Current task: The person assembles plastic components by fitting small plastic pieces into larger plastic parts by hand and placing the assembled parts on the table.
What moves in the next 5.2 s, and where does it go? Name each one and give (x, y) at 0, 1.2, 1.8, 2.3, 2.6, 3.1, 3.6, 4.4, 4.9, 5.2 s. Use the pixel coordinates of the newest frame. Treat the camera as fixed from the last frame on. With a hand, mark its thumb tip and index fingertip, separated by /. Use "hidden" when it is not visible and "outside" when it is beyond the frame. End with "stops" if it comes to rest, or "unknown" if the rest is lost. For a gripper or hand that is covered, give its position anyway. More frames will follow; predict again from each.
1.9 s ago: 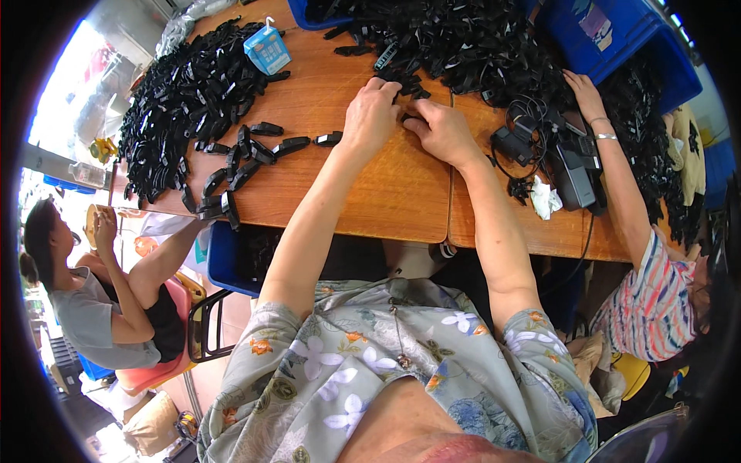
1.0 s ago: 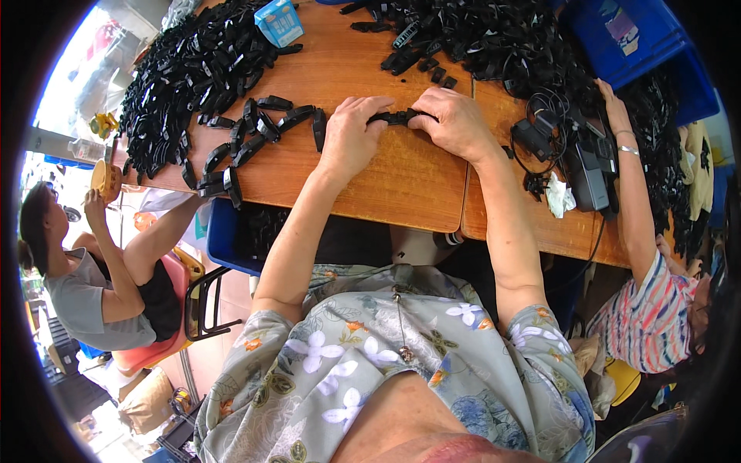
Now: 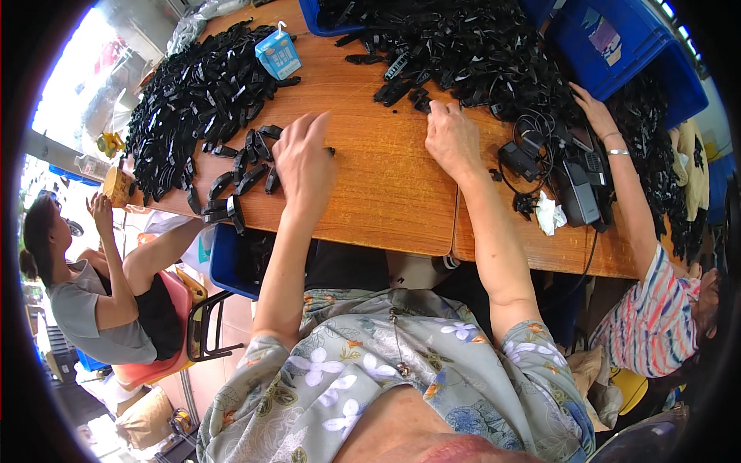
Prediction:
black plastic shell: (329, 152) (306, 161) (306, 161) (306, 161) hidden hidden hidden hidden hidden hidden
black plastic shell: (396, 93) (393, 157) (381, 154) (378, 151) (305, 167) (276, 180) (276, 180) (276, 180) hidden hidden
black plastic shell: hidden (383, 94) (383, 94) (383, 94) (383, 94) (386, 93) (377, 136) (385, 137) (271, 168) (239, 204)
black plastic shell: (273, 179) (278, 174) (278, 174) (278, 174) (250, 179) (252, 214) (252, 214) (252, 214) hidden hidden
bunch of black plastic shells: (252, 156) (252, 156) (252, 156) (252, 156) (252, 156) (252, 156) (252, 156) (252, 156) (221, 184) (213, 189)
small black plastic insert: hidden (426, 119) (404, 152) hidden hidden hidden hidden hidden hidden hidden
small black plastic insert: hidden hidden hidden hidden (428, 109) (401, 131) (399, 131) (398, 132) hidden hidden
left hand: (318, 141)/(325, 114) (381, 148)/(389, 131) (376, 158)/(383, 139) (367, 162)/(373, 143) (292, 183)/(293, 159) (378, 101)/(385, 82) (369, 138)/(376, 118) (373, 143)/(379, 130) (274, 178)/(264, 171) (248, 210)/(236, 204)
right hand: (431, 114)/(438, 112) (422, 129)/(427, 120) (410, 161)/(411, 153) (392, 141)/(397, 135) (426, 123)/(426, 119) (400, 137)/(401, 124) (402, 138)/(402, 128) (395, 143)/(395, 132) (404, 134)/(401, 124) (408, 132)/(402, 123)

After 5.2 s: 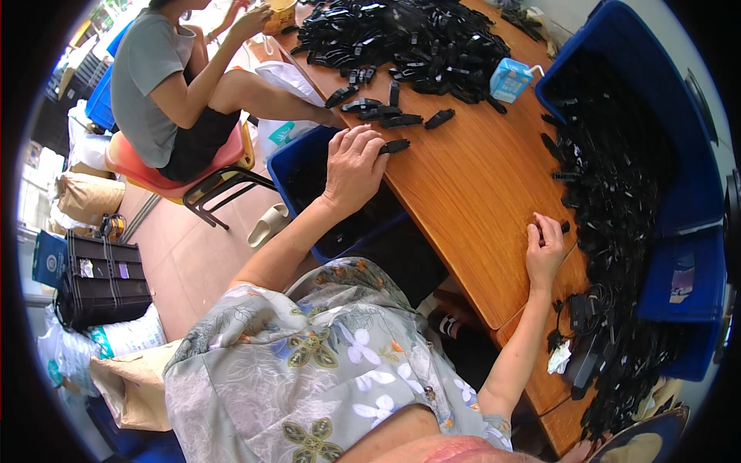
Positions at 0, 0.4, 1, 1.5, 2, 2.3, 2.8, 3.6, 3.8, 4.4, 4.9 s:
black plastic shell: (394, 146) (401, 125) (370, 134) hidden hidden hidden hidden hidden hidden hidden hidden
black plastic shell: hidden hidden hidden hidden (558, 154) (556, 149) (545, 163) (520, 193) (525, 208) (532, 215) (535, 214)
black plastic shell: (439, 118) (439, 118) (439, 118) (441, 111) (424, 113) (411, 116) stops
black plastic shell: hidden hidden (394, 89) (389, 89) (377, 111) stops
bunch of black plastic shells: (379, 110) (387, 113) (366, 124) hidden hidden hidden hidden hidden hidden hidden hidden
small black plastic insert: (565, 227) (565, 227) (565, 227) (565, 227) (563, 231) (551, 232) (549, 228) (544, 222) (535, 220) (532, 225) hidden
left hand: (385, 155)/(384, 142) (395, 132)/(393, 87) (363, 143)/(351, 110) (439, 121)/(423, 97) (454, 120)/(463, 107) (545, 148)/(559, 139) (515, 171)/(516, 159) (503, 177)/(517, 177) (506, 198)/(520, 196) (504, 207)/(527, 201) (509, 210)/(532, 206)
right hand: (533, 225)/(535, 215) (533, 224)/(535, 214) (534, 225)/(537, 214) (532, 227)/(535, 217) (559, 237)/(567, 225) (543, 228)/(549, 222) (533, 225)/(542, 213) (532, 226)/(540, 222) (523, 225)/(532, 219) (523, 231)/(529, 234) (514, 222)/(519, 226)

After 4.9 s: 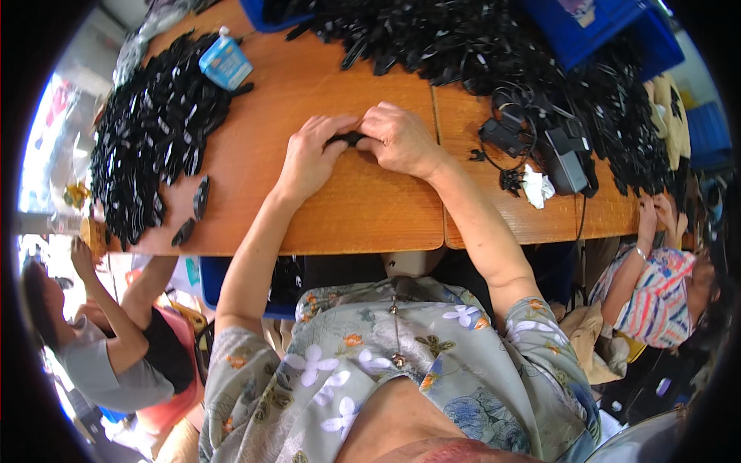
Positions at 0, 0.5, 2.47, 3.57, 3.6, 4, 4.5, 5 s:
black plastic shell: (346, 139) (360, 172) stops
black plastic shell: hidden hidden (353, 126) (352, 155) stops
black plastic shell: hidden hidden hidden (352, 119) (351, 121) (349, 121) (346, 127) (337, 133)
left hand: (345, 143)/(356, 117) (440, 78)/(454, 51) (360, 122)/(367, 101) (347, 113)/(348, 108) (348, 116)/(348, 112) (349, 122)/(347, 111) stops
right hand: (361, 144)/(369, 141) (446, 87)/(474, 53) (399, 122)/(396, 112) (410, 77)/(417, 73) (411, 78)/(416, 73) (418, 68)/(429, 63) (382, 123)/(384, 112) (363, 122)/(371, 115)

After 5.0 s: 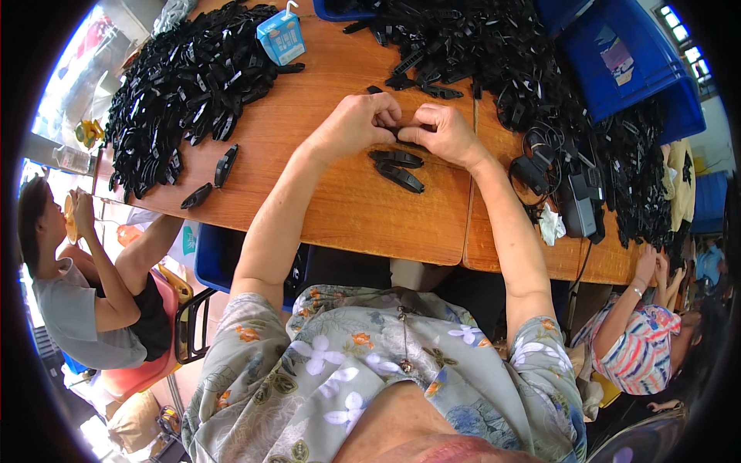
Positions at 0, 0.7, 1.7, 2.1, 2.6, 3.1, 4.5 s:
black plastic shell: (394, 132) (441, 167) stops
black plastic shell: hidden (403, 57) (401, 123) (402, 126) (396, 120) (399, 144) (399, 144)
small black plastic insert: hidden hidden (420, 112) (427, 118) (410, 124) hidden hidden
left hand: (390, 131)/(392, 112) (406, 62)/(399, 49) (393, 116)/(403, 93) (390, 125)/(398, 111) (388, 123)/(398, 105) (387, 81)/(387, 69) (403, 118)/(416, 103)
right hand: (403, 129)/(411, 123) (436, 115)/(432, 97) (418, 119)/(426, 115) (428, 122)/(432, 118) (414, 127)/(418, 125) (411, 88)/(417, 84) (426, 125)/(429, 116)

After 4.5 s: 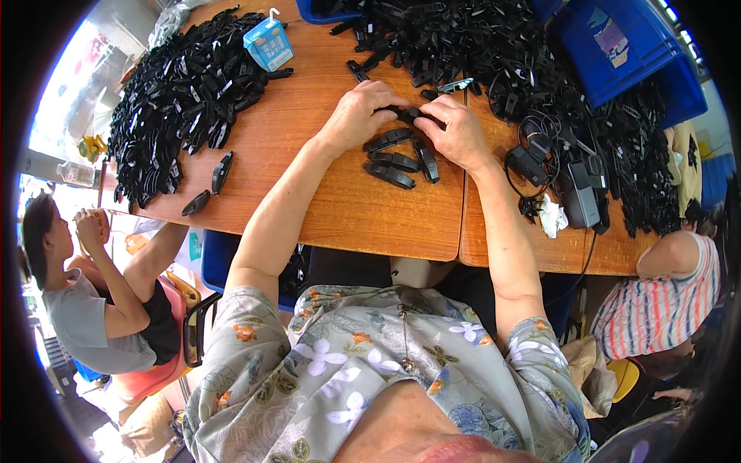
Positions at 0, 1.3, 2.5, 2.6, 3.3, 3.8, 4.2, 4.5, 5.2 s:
black plastic shell: (399, 112) (403, 131) stops
black plastic shell: hidden (378, 90) (394, 106) (392, 106) (320, 137) stops
black plastic shell: hidden hidden hidden hidden hidden (398, 101) (400, 112) (402, 116) (409, 115)
small black plastic insert: hidden (430, 97) (414, 108) (409, 110) hidden hidden hidden hidden hidden
left hand: (393, 116)/(405, 100) (368, 93)/(373, 80) (392, 109)/(396, 92) (388, 111)/(393, 95) (459, 111)/(454, 99) (385, 106)/(381, 99) (394, 103)/(407, 97) (400, 115)/(407, 97) (405, 118)/(415, 95)
right hand: (416, 122)/(419, 113) (419, 104)/(421, 86) (410, 112)/(413, 107) (406, 114)/(412, 111) (468, 102)/(469, 90) (443, 105)/(443, 105) (423, 113)/(428, 104) (425, 123)/(426, 112) (420, 123)/(428, 120)

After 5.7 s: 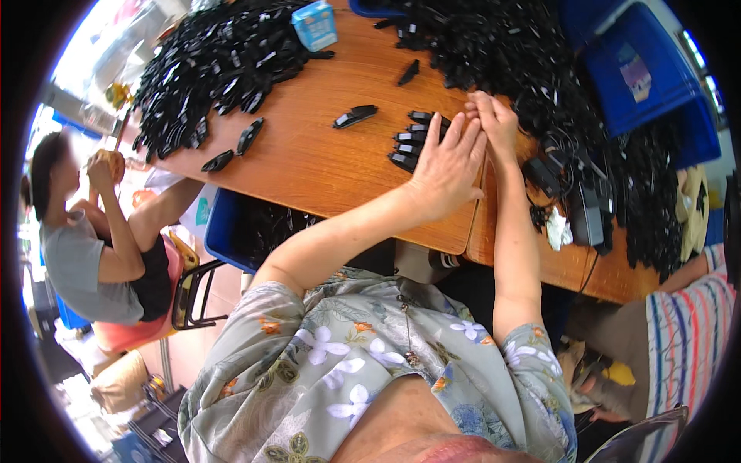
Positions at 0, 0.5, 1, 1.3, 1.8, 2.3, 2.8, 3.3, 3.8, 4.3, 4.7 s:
black plastic shell: (355, 116) (322, 97) (301, 104) (291, 108) stops
black plastic shell: (409, 72) (409, 72) (409, 72) (375, 53) (417, 109) (412, 120) (407, 131) (410, 136) (404, 155) (398, 156) (391, 159)
black plastic shell: hidden hidden hidden hidden hidden (455, 104) (435, 127) stops
small black plastic insert: hidden hidden hidden hidden hidden hidden hidden (456, 125) (441, 139) (421, 155) hidden
left hand: (475, 188)/(480, 138) (355, 139)/(341, 115) (321, 129)/(309, 97) (364, 61)/(374, 36) (412, 116)/(406, 107) (431, 132)/(450, 111) (411, 141)/(423, 112) (403, 145)/(412, 126) (395, 161)/(404, 136) (392, 161)/(398, 137) (390, 165)/(396, 144)
right hand: (478, 92)/(468, 96) (470, 95)/(465, 96) (462, 101)/(464, 82) (461, 108)/(454, 89) (465, 114)/(452, 106) (482, 109)/(476, 82) (462, 121)/(463, 112) (447, 129)/(446, 113) (442, 148)/(438, 135) (423, 166)/(422, 156) (407, 165)/(418, 164)

